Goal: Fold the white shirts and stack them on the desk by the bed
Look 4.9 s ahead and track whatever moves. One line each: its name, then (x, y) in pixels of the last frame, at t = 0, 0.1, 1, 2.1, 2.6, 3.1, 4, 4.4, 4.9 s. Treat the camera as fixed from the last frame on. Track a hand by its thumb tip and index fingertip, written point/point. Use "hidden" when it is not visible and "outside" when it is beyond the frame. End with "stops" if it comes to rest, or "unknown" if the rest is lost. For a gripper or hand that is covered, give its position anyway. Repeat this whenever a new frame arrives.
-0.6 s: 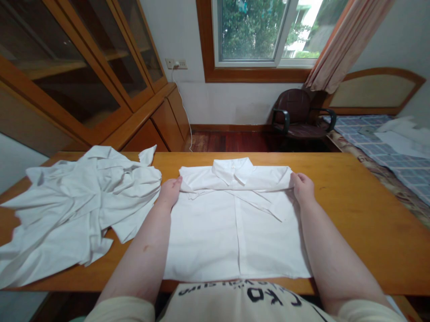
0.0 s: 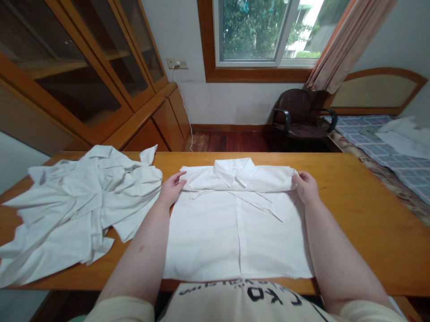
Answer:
left hand: (187, 180)/(186, 172) (184, 178)/(184, 171) (199, 185)/(200, 175) (216, 197)/(210, 179) (216, 197)/(219, 194) (208, 218)/(217, 217) (174, 192)/(179, 196) (179, 199)/(180, 201) (182, 168)/(183, 175)
right hand: (292, 177)/(293, 177) (295, 178)/(296, 179) (279, 186)/(279, 185) (261, 192)/(263, 184) (257, 198)/(257, 197) (261, 226)/(258, 222) (296, 194)/(298, 200) (298, 194)/(300, 200) (295, 192)/(299, 200)

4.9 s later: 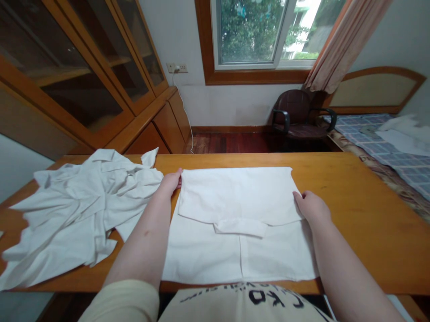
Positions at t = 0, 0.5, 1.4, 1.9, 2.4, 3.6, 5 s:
right hand: (295, 192)/(300, 199) (295, 192)/(300, 200) (281, 180)/(285, 175) (226, 182)/(228, 171) (263, 176)/(273, 166) (284, 171)/(291, 165) (296, 172)/(296, 169)

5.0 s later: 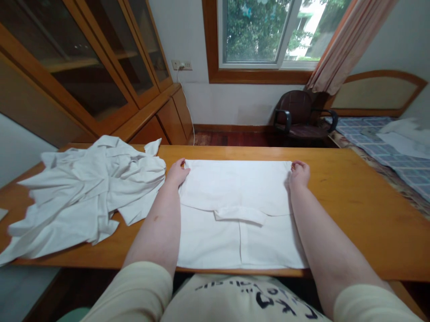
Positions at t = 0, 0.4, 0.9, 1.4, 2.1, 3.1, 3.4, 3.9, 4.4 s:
left hand: (189, 170)/(184, 159) (176, 167)/(176, 163) (183, 175)/(183, 177) (184, 183)/(184, 183) (187, 185)/(186, 188) (189, 190)/(181, 194) (189, 190)/(183, 195) (187, 193)/(178, 195) (181, 195)/(176, 195)
right hand: (296, 165)/(296, 163) (297, 165)/(297, 163) (313, 167)/(306, 164) (312, 162)/(309, 168) (298, 163)/(296, 170) (297, 167)/(296, 173) (291, 170)/(294, 174) stops

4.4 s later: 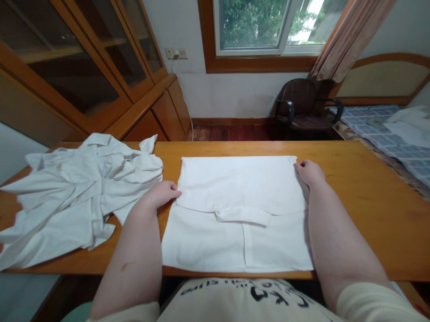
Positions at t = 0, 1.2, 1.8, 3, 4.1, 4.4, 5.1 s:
left hand: (180, 194)/(175, 195) (187, 157)/(184, 159) (187, 160)/(186, 159) (189, 163)/(187, 156) (187, 160)/(185, 154) (186, 161)/(184, 155) (218, 167)/(212, 156)
right hand: (295, 164)/(297, 168) (297, 162)/(298, 166) (190, 210)/(190, 207) (193, 213)/(194, 214) (220, 176)/(225, 161) (223, 176)/(230, 161) (231, 169)/(240, 158)

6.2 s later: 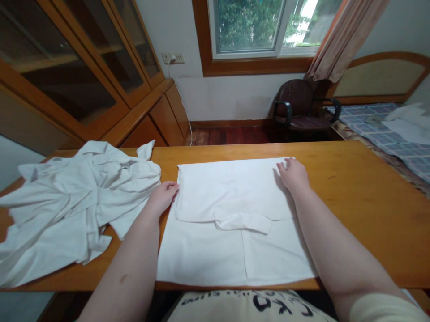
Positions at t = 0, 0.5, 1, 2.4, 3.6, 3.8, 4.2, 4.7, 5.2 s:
white collared shirt: (241, 215) (240, 214) (241, 215) (243, 208) stops
left hand: (180, 186)/(179, 187) (184, 193)/(179, 196) (184, 198)/(178, 201) (187, 185)/(183, 191) (190, 192)/(186, 186) (191, 194)/(186, 188) (183, 202)/(183, 191) (181, 204)/(179, 198) (182, 204)/(174, 207)
right hand: (279, 164)/(285, 161) (295, 167)/(298, 175) (296, 174)/(302, 179) unknown

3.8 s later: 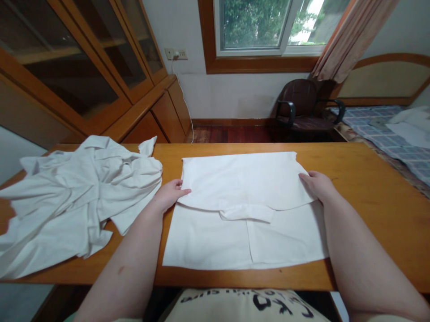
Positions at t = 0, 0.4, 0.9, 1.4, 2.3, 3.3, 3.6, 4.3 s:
left hand: (193, 191)/(187, 185) (185, 199)/(185, 188) (183, 201)/(180, 195) (184, 201)/(176, 204) (183, 202)/(172, 204) (191, 169)/(192, 172) (188, 175)/(182, 178) (187, 197)/(178, 202)

